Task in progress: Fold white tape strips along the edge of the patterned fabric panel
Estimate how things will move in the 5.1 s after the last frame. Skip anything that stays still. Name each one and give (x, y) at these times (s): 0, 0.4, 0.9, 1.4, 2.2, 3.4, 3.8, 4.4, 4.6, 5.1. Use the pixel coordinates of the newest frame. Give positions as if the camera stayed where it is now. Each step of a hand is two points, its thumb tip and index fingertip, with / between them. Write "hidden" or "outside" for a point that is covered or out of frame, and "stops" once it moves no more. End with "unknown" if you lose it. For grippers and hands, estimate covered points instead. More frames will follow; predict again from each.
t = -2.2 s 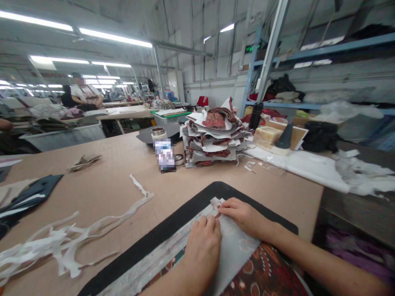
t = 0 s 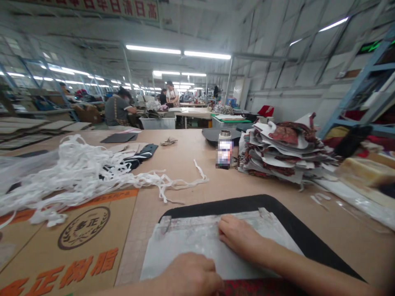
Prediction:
red patterned fabric panel with grey backing: (217, 259) (217, 258) (219, 258) (221, 261) (217, 233) (217, 227) (217, 224) stops
white tape strip: (197, 183) (197, 183) (197, 183) (197, 183) (197, 183) (197, 183) (189, 183) (186, 166) (193, 180) (204, 163)
right hand: (223, 234)/(221, 236) (224, 232)/(221, 237) (217, 228)/(217, 233) (215, 231)/(215, 236) (260, 237)/(255, 225) unknown

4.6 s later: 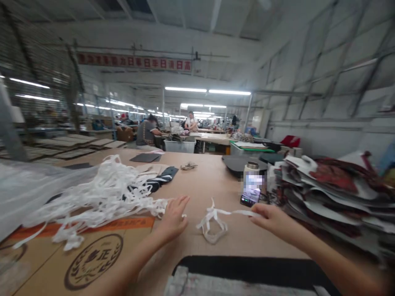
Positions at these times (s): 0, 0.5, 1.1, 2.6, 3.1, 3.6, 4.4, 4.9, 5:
white tape strip: (215, 217) (231, 198) (268, 216) outside outside outside outside outside outside
left hand: (183, 216)/(190, 198) (192, 195)/(197, 193) (211, 205)/(214, 209) (172, 290)/(174, 295) outside outside outside outside outside
right hand: (250, 217)/(253, 221) (302, 207)/(298, 218) (310, 209)/(310, 221) unknown

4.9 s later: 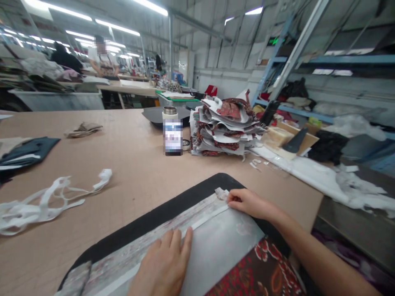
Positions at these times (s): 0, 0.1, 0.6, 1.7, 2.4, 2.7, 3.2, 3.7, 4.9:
red patterned fabric panel with grey backing: (213, 257) (213, 257) (213, 257) (217, 253) (230, 254) (232, 253) (232, 253) (225, 258) outside
white tape strip: (176, 238) (180, 233) (179, 231) (186, 231) (193, 228) (194, 226) hidden hidden hidden
left hand: (170, 255)/(191, 232) (172, 251)/(193, 229) (171, 251)/(192, 230) (185, 238)/(193, 235) (220, 209)/(218, 209) (224, 204)/(219, 207) (219, 209)/(222, 207) (201, 227)/(207, 224) outside
right hand: (230, 203)/(230, 207) (230, 202)/(230, 206) (230, 201)/(229, 205) (237, 213)/(237, 217) (239, 214)/(238, 218) (245, 213)/(239, 215) (233, 206)/(227, 208) (231, 213)/(220, 207) (203, 229)/(192, 235)

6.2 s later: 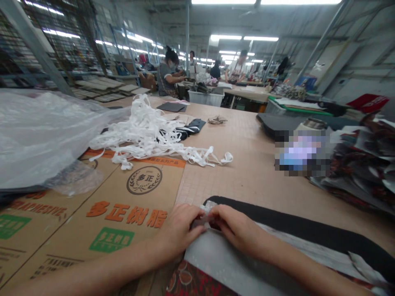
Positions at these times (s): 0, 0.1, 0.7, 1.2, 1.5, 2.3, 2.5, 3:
red patterned fabric panel with grey backing: (247, 270) (245, 270) (248, 268) (278, 290) outside outside outside outside
left hand: (200, 226)/(202, 222) (199, 226)/(202, 216) (205, 231)/(208, 228) (212, 229)/(213, 230) (290, 256)/(297, 259) (359, 285)/(366, 284) (359, 285)/(370, 283) (361, 287)/(364, 285)
right hand: (220, 224)/(211, 223) (215, 220)/(210, 225) (208, 213)/(206, 215) (287, 274)/(272, 266) outside/(370, 284) (388, 287)/(372, 283) (382, 282)/(377, 286) (373, 280)/(368, 274)

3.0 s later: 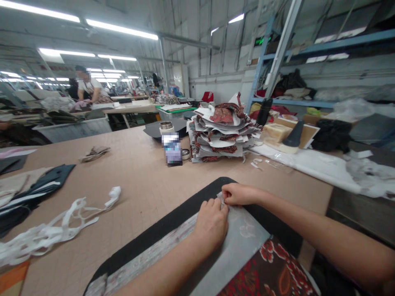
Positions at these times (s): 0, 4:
red patterned fabric panel with grey backing: (222, 259) (153, 253)
left hand: (224, 215)/(226, 210) outside
right hand: (228, 202)/(226, 201) (123, 294)/outside

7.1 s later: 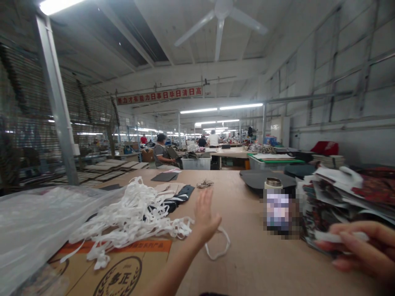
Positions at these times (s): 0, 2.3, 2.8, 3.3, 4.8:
left hand: (221, 219)/(214, 195) outside outside outside unknown

